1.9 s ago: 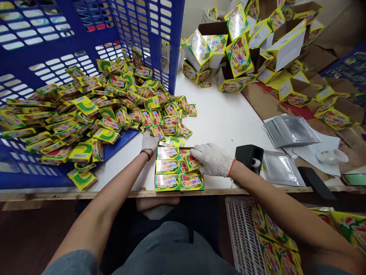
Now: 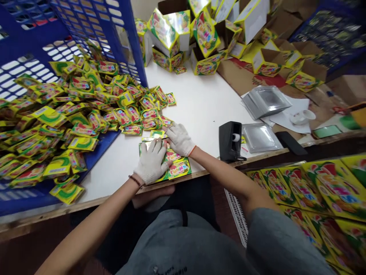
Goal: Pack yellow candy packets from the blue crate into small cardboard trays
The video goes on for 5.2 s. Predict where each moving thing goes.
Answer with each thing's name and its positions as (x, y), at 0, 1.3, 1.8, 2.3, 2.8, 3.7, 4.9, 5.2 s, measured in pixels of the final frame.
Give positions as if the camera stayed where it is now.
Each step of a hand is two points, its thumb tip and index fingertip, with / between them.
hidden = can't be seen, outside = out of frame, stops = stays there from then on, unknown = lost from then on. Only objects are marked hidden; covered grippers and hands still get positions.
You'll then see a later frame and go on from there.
clear plastic cover sheet: (261, 137) (262, 129) (258, 132) (161, 161) (163, 160) stops
left hand: (171, 161)/(167, 145) (168, 162)/(168, 149) (170, 164)/(170, 151) (107, 151)/(111, 143) (179, 147)/(181, 138) (188, 160)/(184, 140) (189, 162)/(185, 141) (189, 163)/(185, 142)
right hand: (165, 140)/(161, 129) (251, 131)/(252, 129) (257, 126)/(257, 125) (183, 148)/(187, 150) (184, 159)/(188, 159) (239, 149)/(238, 153) (215, 164)/(220, 169) (187, 153)/(194, 153)

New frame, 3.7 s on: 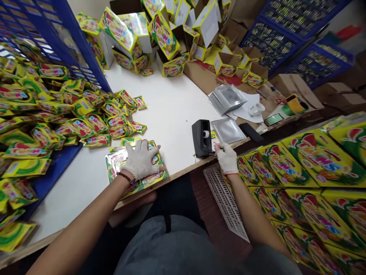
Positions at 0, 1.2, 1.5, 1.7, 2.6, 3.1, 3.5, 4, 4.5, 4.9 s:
filled yellow candy tray: (137, 169) (137, 169) (137, 169) (137, 169) (139, 173) (144, 160) (144, 157) (144, 155) (143, 158) (145, 159)
clear plastic cover sheet: (137, 169) (134, 171) (135, 170) (135, 169) (133, 175) (140, 162) (142, 158) (142, 157) (140, 160) (140, 163)
left hand: (163, 167)/(158, 147) (165, 169)/(159, 148) (165, 171)/(159, 149) (160, 161)/(159, 149) (119, 180)/(112, 168) (146, 185)/(146, 184) (145, 180)/(149, 179) stops
right hand: (210, 148)/(210, 152) (189, 167)/(195, 171) (161, 161)/(168, 159) (161, 162)/(166, 159) (153, 191)/(140, 185) (160, 187)/(148, 183) unknown

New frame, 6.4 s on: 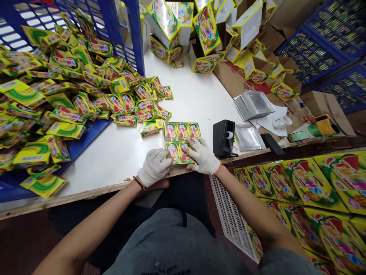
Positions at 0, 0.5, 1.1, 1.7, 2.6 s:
filled yellow candy tray: (183, 143) (182, 140) (183, 133) stops
clear plastic cover sheet: (183, 143) (182, 140) (183, 133) stops
left hand: (170, 165)/(171, 161) (179, 162)/(179, 163) (182, 153)/(185, 154) (182, 154)/(185, 153) (183, 157)/(188, 154)
right hand: (185, 163)/(181, 147) (195, 169)/(186, 162) (232, 146)/(231, 150) (228, 158)/(229, 164) (189, 154)/(191, 159)

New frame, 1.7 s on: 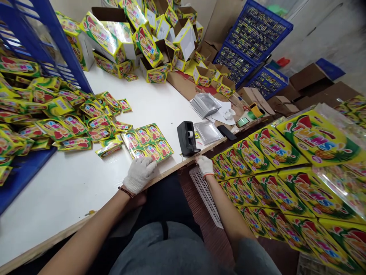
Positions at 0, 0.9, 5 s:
right hand: (195, 158)/(197, 164) (157, 166)/(162, 170) unknown

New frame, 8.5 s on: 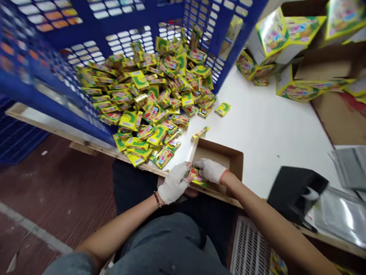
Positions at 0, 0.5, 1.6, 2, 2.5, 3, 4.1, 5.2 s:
yellow candy packet: hidden hidden (183, 142) (202, 163) stops
yellow candy packet: hidden hidden hidden (166, 157) (193, 148) (201, 150) hidden (207, 151)
yellow candy packet: hidden hidden hidden hidden hidden hidden (196, 156) (215, 183)
left hand: (190, 179)/(192, 166) (154, 143)/(154, 141) (172, 144)/(173, 131) (166, 164)/(163, 150) (190, 159)/(184, 140) (224, 186)/(209, 174) (186, 153)/(190, 152) (173, 133)/(172, 128)
right hand: (199, 173)/(193, 173) (196, 175)/(193, 172) (193, 154)/(191, 142) (207, 162)/(203, 160) (198, 158)/(197, 150) (210, 150)/(205, 147) (204, 146)/(198, 146) (216, 178)/(212, 174)

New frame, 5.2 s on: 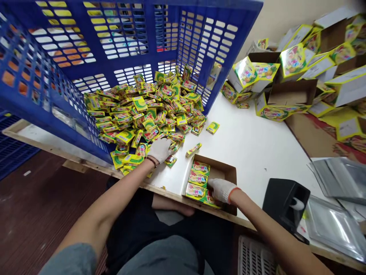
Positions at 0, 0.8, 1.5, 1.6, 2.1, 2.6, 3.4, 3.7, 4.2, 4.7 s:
left hand: (171, 149)/(170, 145) (220, 215)/(206, 206) (215, 209)/(205, 202) (204, 191)/(200, 190) (196, 172)/(197, 169) (178, 153)/(177, 144) (209, 175)/(210, 173) (214, 179)/(214, 176) (226, 177)/(227, 175) (219, 189)/(226, 180)
right hand: (213, 193)/(209, 189) (219, 185)/(216, 180) (216, 188)/(214, 187) (216, 187)/(213, 186) (212, 178)/(208, 172) (214, 169)/(209, 166) (231, 168)/(228, 167) (231, 167)/(226, 165) (235, 175)/(230, 164) (236, 174)/(233, 163)

